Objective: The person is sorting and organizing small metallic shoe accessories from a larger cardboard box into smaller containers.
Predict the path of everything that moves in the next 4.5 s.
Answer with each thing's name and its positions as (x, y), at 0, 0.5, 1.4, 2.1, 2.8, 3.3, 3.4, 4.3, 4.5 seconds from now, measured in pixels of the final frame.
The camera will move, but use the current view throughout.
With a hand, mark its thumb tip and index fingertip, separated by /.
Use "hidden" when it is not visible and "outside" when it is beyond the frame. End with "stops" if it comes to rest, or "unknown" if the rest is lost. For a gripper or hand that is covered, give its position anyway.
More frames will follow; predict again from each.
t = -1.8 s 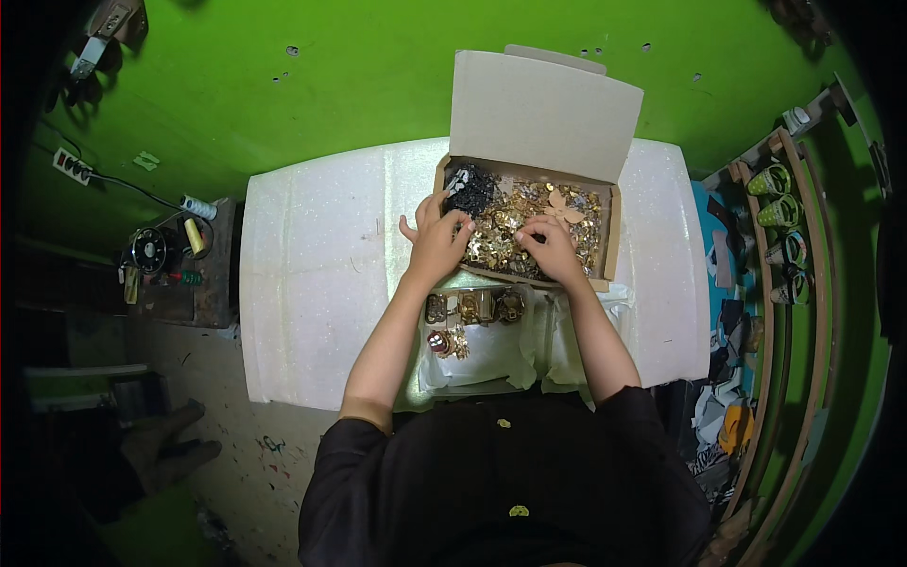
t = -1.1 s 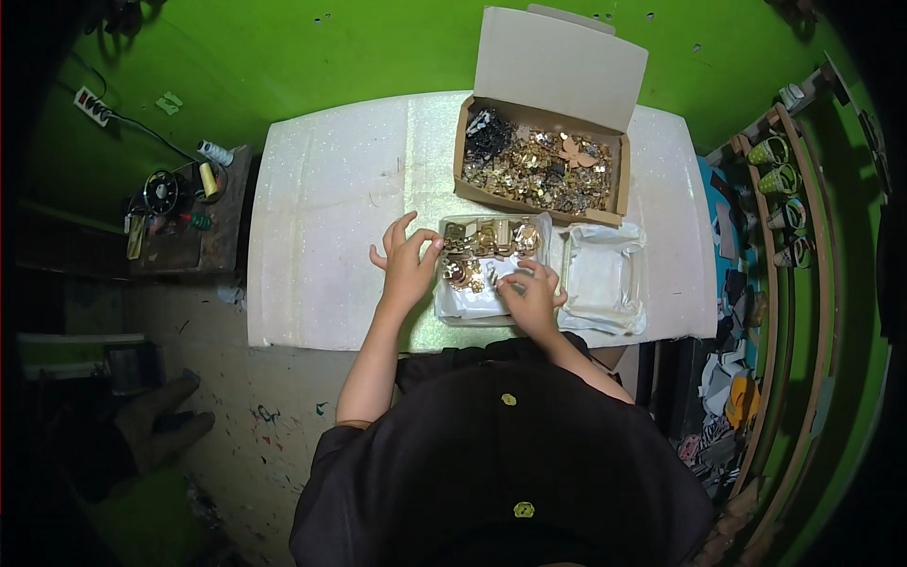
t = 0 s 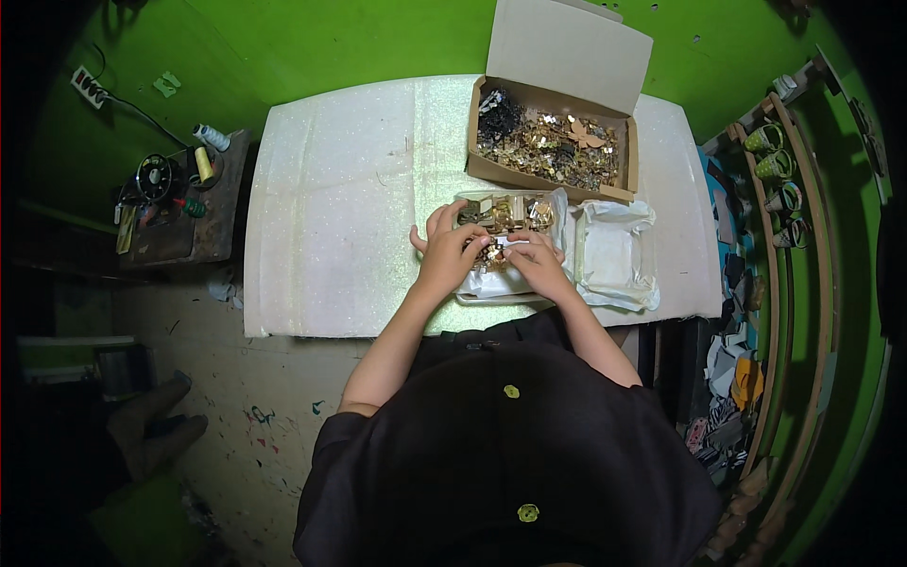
small gold metal ornament: (502, 242) (504, 255) (505, 263) hidden hidden hidden hidden hidden hidden
small gold metal ornament: (489, 237) (478, 233) (474, 231) (494, 239) (506, 256) (502, 260) (500, 260) hidden hidden
left hand: (485, 244)/(482, 241) (475, 242)/(466, 244) (471, 240)/(464, 240) (488, 237)/(485, 234) (468, 227)/(468, 202) unknown
right hand: (505, 257)/(504, 256) (514, 254)/(518, 251) (513, 276)/(518, 269) (498, 261)/(499, 254) (509, 266)/(511, 263) (504, 265)/(510, 266) (504, 264)/(511, 266) (553, 158)/(552, 146) (552, 159)/(552, 145)

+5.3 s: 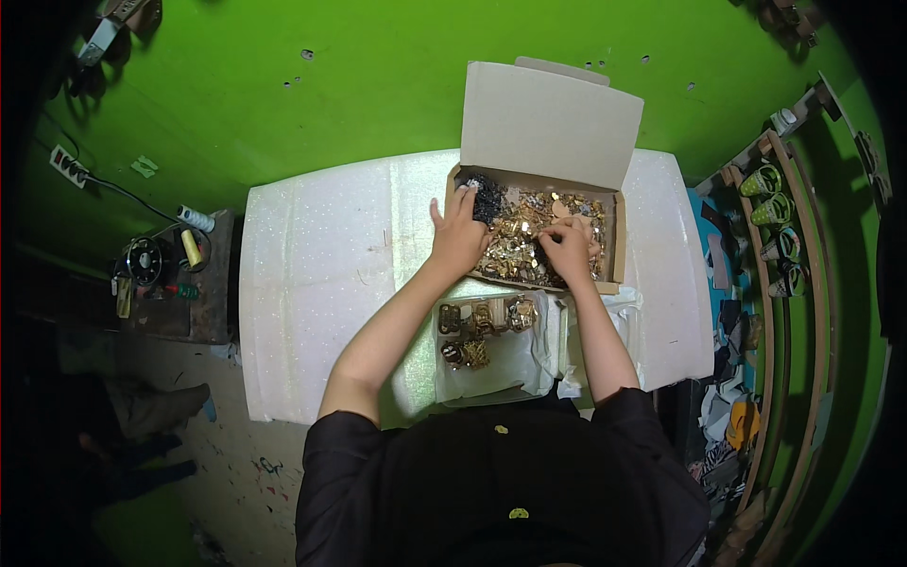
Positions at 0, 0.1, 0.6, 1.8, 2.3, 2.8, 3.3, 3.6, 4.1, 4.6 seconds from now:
small gold metal ornament: (540, 235) (544, 239) (530, 299) (497, 348) (486, 347) (485, 348) hidden hidden hidden hidden
small gold metal ornament: hidden (491, 235) (470, 295) (459, 342) (456, 345) (454, 347) (478, 348) (488, 338) (480, 341) (484, 347)
left hand: (487, 242)/(479, 241) (489, 245)/(480, 243) (469, 315)/(463, 309) (453, 351)/(450, 341) unknown
right hand: (542, 241)/(545, 238) (547, 243)/(552, 243) (536, 310)/(536, 306) (496, 354)/(496, 350) (495, 351)/(498, 349) (496, 352)/(496, 342) (489, 352)/(481, 343) (489, 344)/(489, 341) (481, 342)/(486, 340) (493, 352)/(496, 345)

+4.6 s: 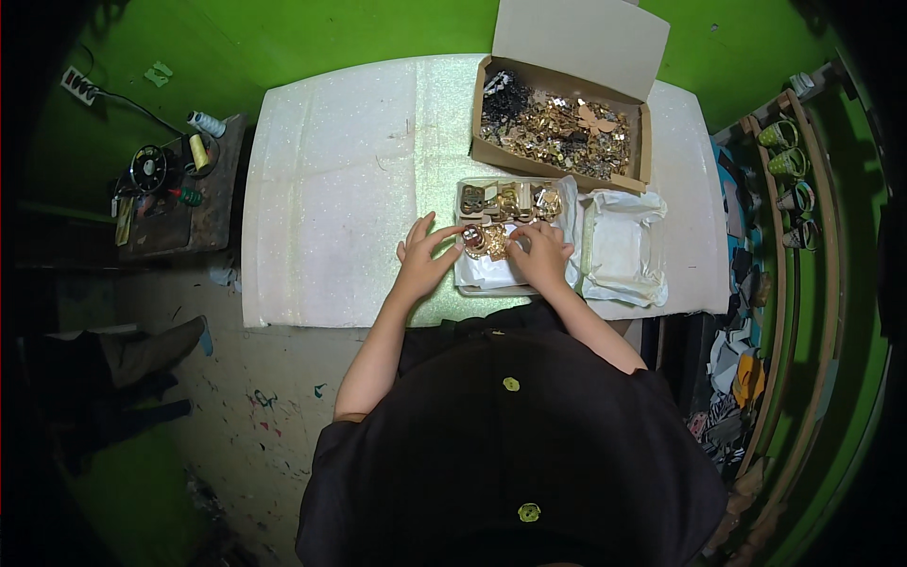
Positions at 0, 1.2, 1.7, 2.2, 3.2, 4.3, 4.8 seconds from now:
small gold metal ornament: hidden hidden hidden hidden (558, 130) (506, 242) (503, 239)
left hand: (461, 249)/(461, 230) (507, 203)/(512, 163) (501, 205)/(510, 162) (523, 161)/(524, 140) (537, 134)/(530, 132) (473, 234)/(466, 236) (478, 244)/(470, 245)
right hand: (513, 247)/(517, 241) (573, 138)/(575, 122) (567, 123)/(567, 119) (587, 123)/(587, 122) (564, 138)/(571, 137) (510, 250)/(515, 248) (510, 248)/(511, 246)

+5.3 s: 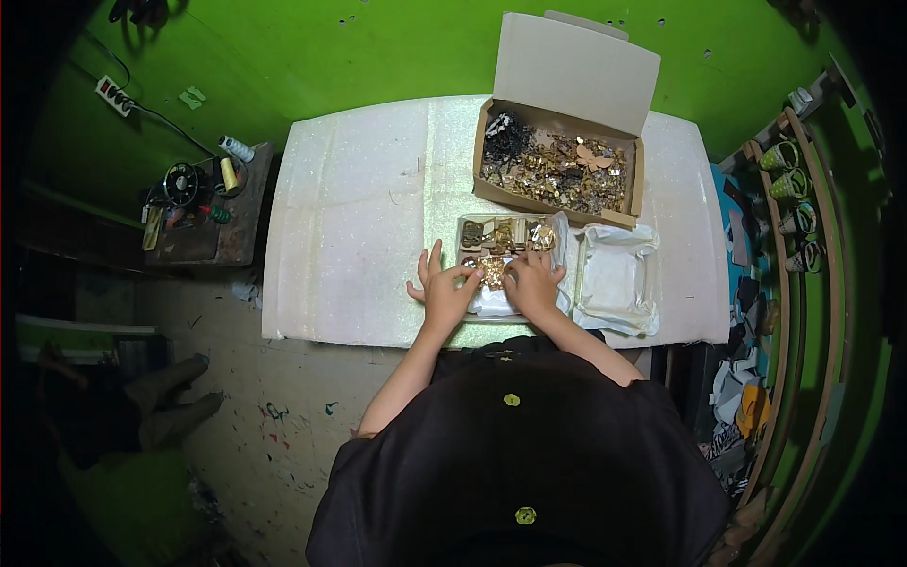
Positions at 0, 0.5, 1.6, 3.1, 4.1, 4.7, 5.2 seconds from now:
left hand: (482, 277)/(475, 276) (487, 277)/(482, 273) (471, 282)/(467, 256) (476, 287)/(469, 261) unknown
right hand: (507, 282)/(509, 275) (486, 300)/(493, 260) (505, 300)/(505, 263) (524, 300)/(517, 273) (511, 295)/(506, 265) (508, 299)/(510, 272) (513, 292)/(519, 282)

